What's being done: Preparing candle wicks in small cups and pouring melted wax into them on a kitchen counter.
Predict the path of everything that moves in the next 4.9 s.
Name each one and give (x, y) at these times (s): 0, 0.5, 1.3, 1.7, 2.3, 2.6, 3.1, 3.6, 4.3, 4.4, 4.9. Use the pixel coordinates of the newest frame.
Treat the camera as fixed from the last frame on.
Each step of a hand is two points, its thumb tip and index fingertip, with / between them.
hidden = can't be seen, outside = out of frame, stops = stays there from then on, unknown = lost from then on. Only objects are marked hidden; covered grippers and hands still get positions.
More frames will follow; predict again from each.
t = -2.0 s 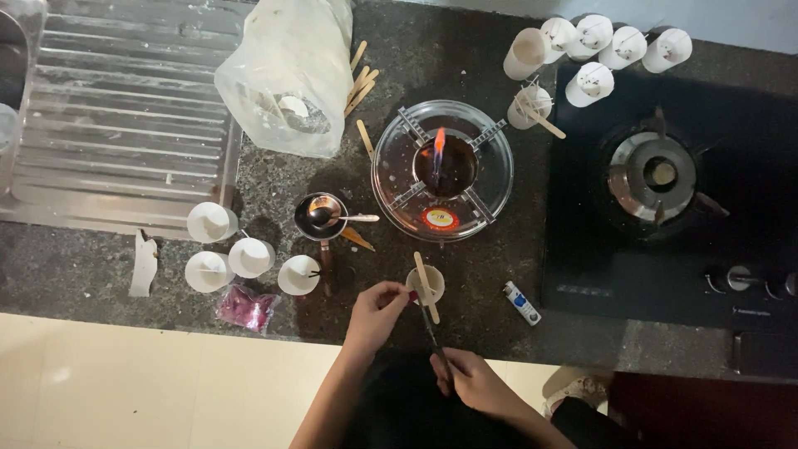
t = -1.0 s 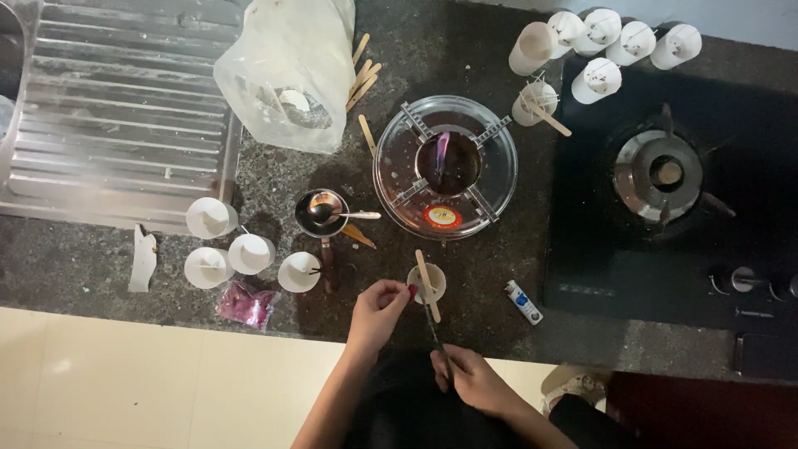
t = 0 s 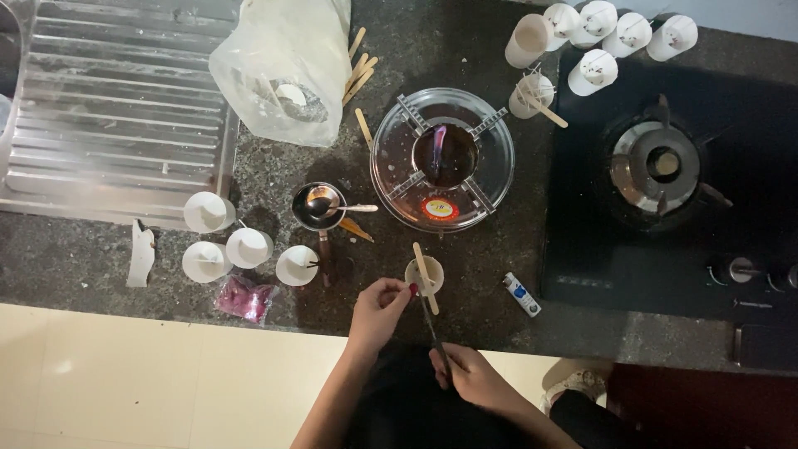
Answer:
small dark red dried petal: (413, 289) (412, 288) (411, 286) (411, 284) (413, 286) (413, 288) (397, 279) (412, 301) (410, 294) stops
left hand: (408, 290)/(413, 291) (407, 291)/(413, 290) (404, 285)/(412, 285) (405, 283)/(410, 282) (408, 290)/(412, 288) (408, 290)/(413, 291) (393, 287)/(395, 280) (407, 299)/(414, 286) (401, 293)/(409, 292) (402, 292)/(409, 291) (401, 290)/(389, 280)

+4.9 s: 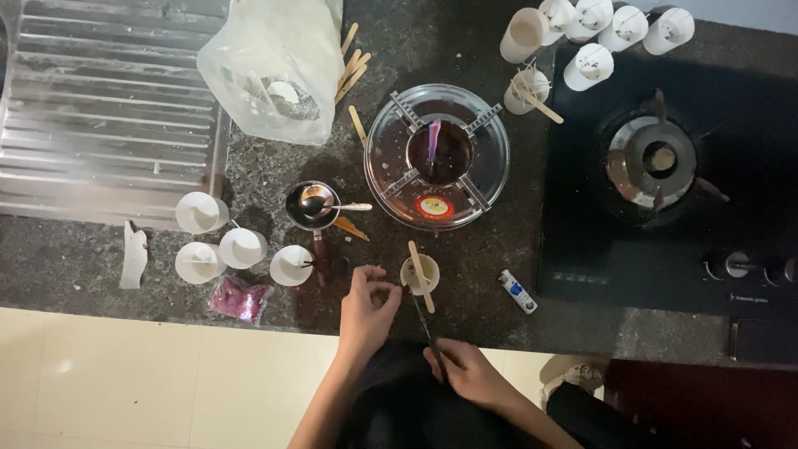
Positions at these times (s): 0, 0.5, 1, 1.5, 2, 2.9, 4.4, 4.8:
dark metal scissors: (429, 337) (430, 336) (431, 338) (430, 338) (449, 337) (450, 329) stops
small dark red dried petal: (404, 288) (405, 288) (406, 289) (407, 289) (423, 280) (429, 274) stops
left hand: (397, 290)/(384, 279) (398, 289)/(384, 277) (399, 289)/(385, 278) (400, 290)/(386, 279) (417, 279)/(404, 270) (423, 272)/(406, 263) (419, 270)/(396, 271) (418, 268)/(397, 266)
right hand: (429, 349)/(435, 372) (431, 347)/(439, 370) (433, 350)/(440, 369) (436, 352)/(438, 374) (451, 348)/(455, 371) (453, 340)/(450, 358) (452, 340)/(458, 358) (450, 338)/(451, 355)

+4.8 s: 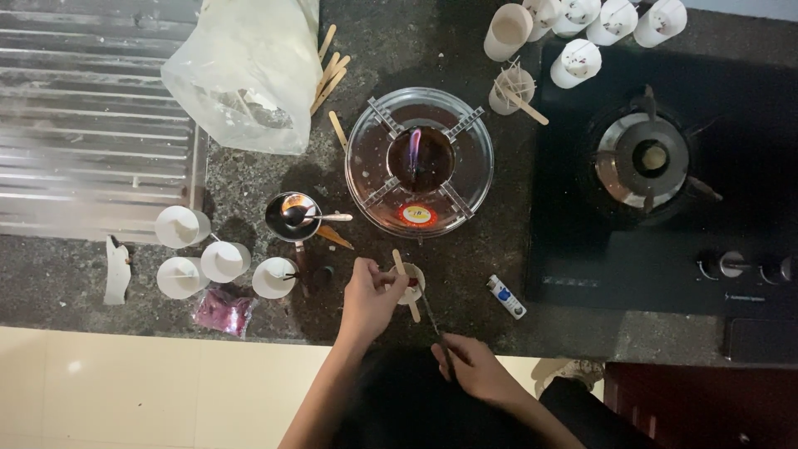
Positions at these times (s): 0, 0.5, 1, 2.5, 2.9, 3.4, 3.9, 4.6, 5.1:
dark metal scissors: (439, 333) (438, 333) (436, 337) (436, 343) (436, 344) (439, 339) (430, 349) (422, 348) (422, 345)
small dark red dried petal: (413, 282) (413, 282) (412, 284) (413, 287) (412, 286) (406, 281) (392, 296) (398, 294) (400, 296)
left hand: (403, 277)/(381, 276) (401, 277)/(382, 280) (402, 280)/(378, 282) (404, 285)/(382, 287) (403, 285)/(380, 287) (397, 281)/(377, 276) (384, 298)/(363, 296) (390, 298)/(367, 299) (393, 297)/(373, 297)
right hand: (437, 347)/(437, 365) (436, 347)/(438, 367) (433, 350)/(438, 369) (438, 354)/(434, 373) (436, 357)/(436, 375) (438, 349)/(449, 372) (427, 364)/(437, 385) (427, 365)/(423, 383) (430, 363)/(423, 378)

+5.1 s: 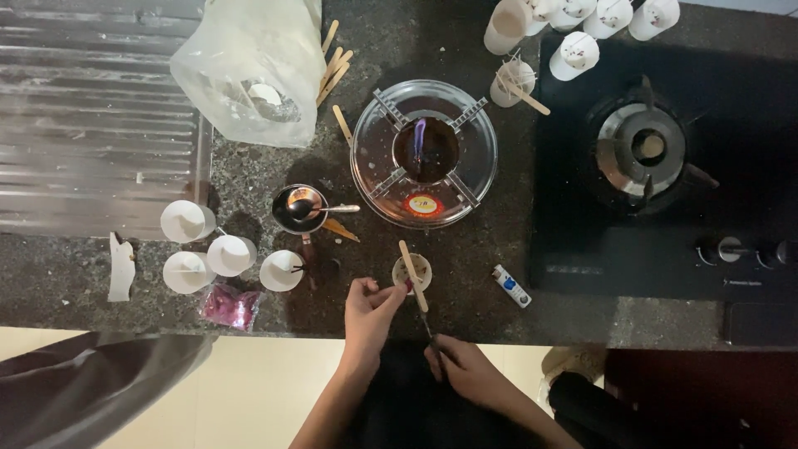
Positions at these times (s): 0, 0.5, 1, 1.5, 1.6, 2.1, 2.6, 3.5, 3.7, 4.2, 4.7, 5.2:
dark metal scissors: (430, 334) (428, 336) (430, 340) (476, 326) (494, 315) (470, 272) (464, 257) stops
paper candle cup with wick and wooden stick: (413, 273) (413, 273) (413, 273) (413, 273) (413, 273) (413, 273) (413, 273) (427, 285) (442, 282) (454, 290) (459, 296) (466, 297)
left hand: (401, 287)/(381, 288) (399, 292)/(380, 293) (389, 291)/(374, 292) (370, 293)/(371, 286) (372, 293)/(374, 284) (356, 298)/(358, 286) (354, 332)/(355, 322) (351, 322)/(351, 315) (340, 323)/(340, 316) stops
right hand: (439, 353)/(433, 368) (432, 352)/(429, 368) (431, 353)/(434, 368) (471, 345)/(466, 350) (488, 344)/(492, 358) (476, 303)/(482, 300) (395, 299)/(442, 264) (415, 307)/(457, 275) (430, 307)/(473, 269) (442, 314)/(469, 276) (447, 318)/(480, 281) (453, 318)/(500, 288)

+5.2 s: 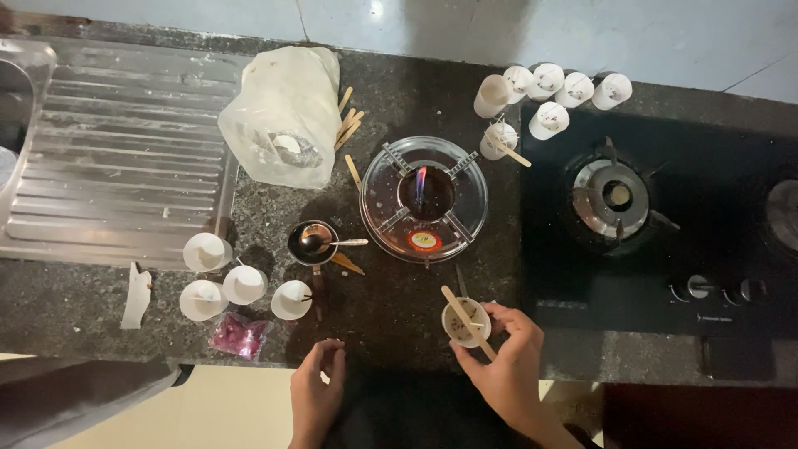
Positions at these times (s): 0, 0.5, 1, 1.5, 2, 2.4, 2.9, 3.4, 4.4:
paper candle cup with wick and wooden stick: (466, 322) (566, 243) (610, 129) (597, 116) (588, 123) stops
left hand: (340, 355)/(341, 350) (328, 360)/(329, 355) (313, 361)/(316, 357) (315, 356)/(317, 355) (315, 356)/(317, 354) (314, 356)/(316, 353) (298, 330)/(303, 341) (241, 275)/(245, 277) (332, 333)/(320, 325)
right hand: (454, 346)/(496, 315) (553, 269)/(614, 232) (596, 142)/(654, 115) (584, 126)/(631, 96) (577, 133)/(620, 109) (570, 132)/(619, 112) (557, 222)/(565, 225) (451, 336)/(452, 331) (404, 341)/(393, 343)

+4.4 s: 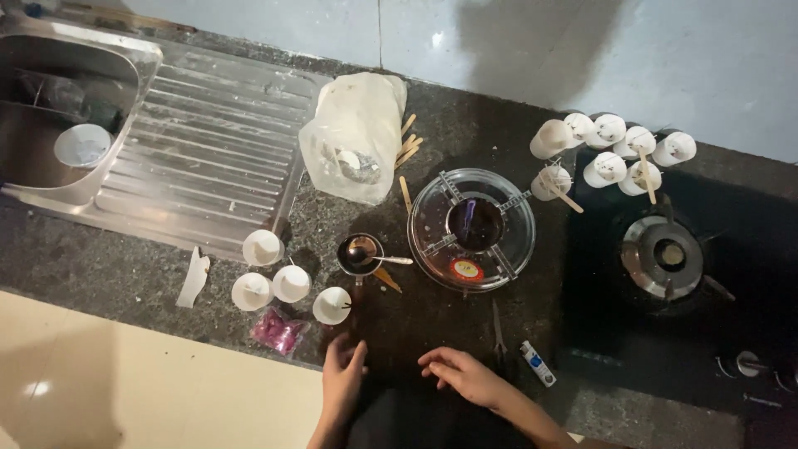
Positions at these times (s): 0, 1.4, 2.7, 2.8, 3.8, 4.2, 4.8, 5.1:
small wooden-handled steel saucepan with spoon: (360, 254) (361, 252) (485, 255) (482, 257) (465, 256) (467, 254) stops
left hand: (362, 344)/(350, 333) (362, 319)/(368, 327) (369, 276)/(371, 274) (351, 199)/(348, 198) (365, 176)/(352, 156) (369, 167)/(356, 151) (379, 185)/(368, 175) (375, 189)/(365, 181)
right hand: (431, 365)/(419, 365) (445, 368)/(434, 367) (467, 335)/(451, 334) (469, 336)/(451, 337) (464, 342)/(447, 351) stops

